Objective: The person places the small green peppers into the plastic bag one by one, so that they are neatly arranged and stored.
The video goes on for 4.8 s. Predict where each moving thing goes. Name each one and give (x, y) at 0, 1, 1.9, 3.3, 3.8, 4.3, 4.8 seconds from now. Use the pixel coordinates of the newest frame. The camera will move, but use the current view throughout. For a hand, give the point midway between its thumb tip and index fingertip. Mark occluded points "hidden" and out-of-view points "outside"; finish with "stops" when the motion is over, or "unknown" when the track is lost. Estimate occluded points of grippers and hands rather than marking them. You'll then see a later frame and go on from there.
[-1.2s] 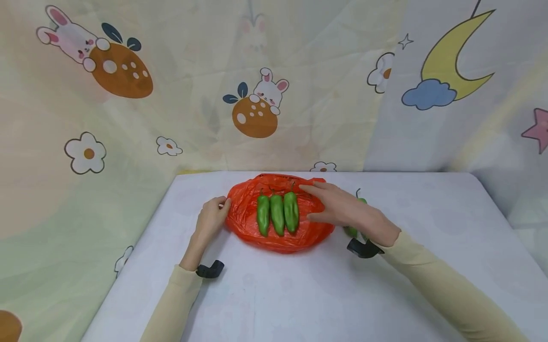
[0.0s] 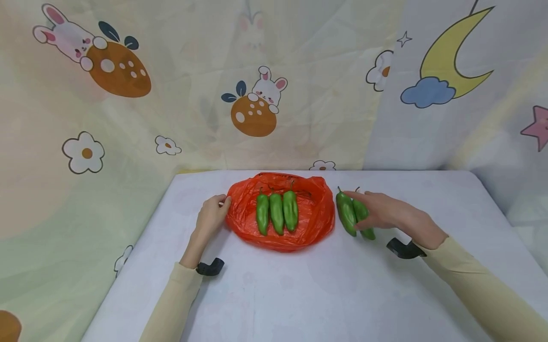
small green pepper: (363, 218) (363, 217) (367, 207) (355, 193) (342, 191) (328, 189) (308, 187)
right hand: (351, 213) (358, 218) (359, 207) (347, 192) (335, 191) (321, 189) (301, 188)

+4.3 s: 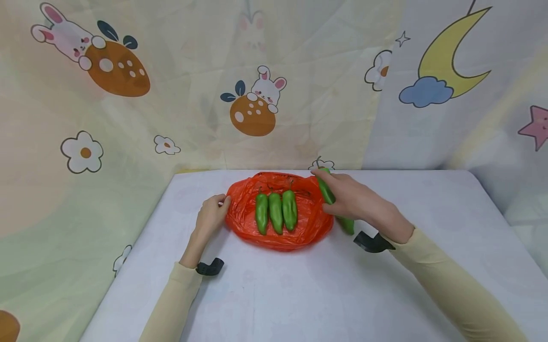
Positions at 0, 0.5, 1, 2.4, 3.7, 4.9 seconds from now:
small green pepper: (327, 188) (307, 187) (295, 196) (301, 207) stops
right hand: (320, 189) (300, 188) (290, 199) (294, 209) (297, 202) (339, 207)

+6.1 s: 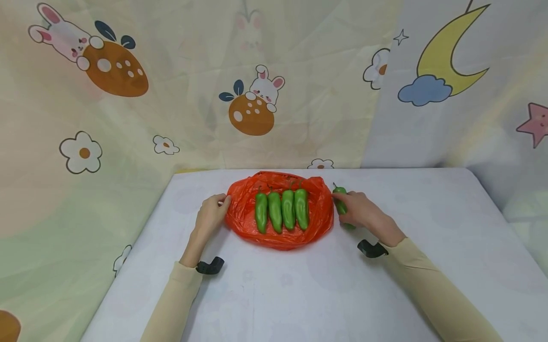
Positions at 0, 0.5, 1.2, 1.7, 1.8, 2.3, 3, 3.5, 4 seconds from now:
small green pepper: (342, 205) (345, 202) (347, 190) (333, 184) (329, 184) (303, 186) (306, 193) (311, 199) (313, 204)
right hand: (337, 208) (341, 204) (342, 190) (327, 184) (324, 184) (299, 189) (301, 194) (307, 199) (308, 203)

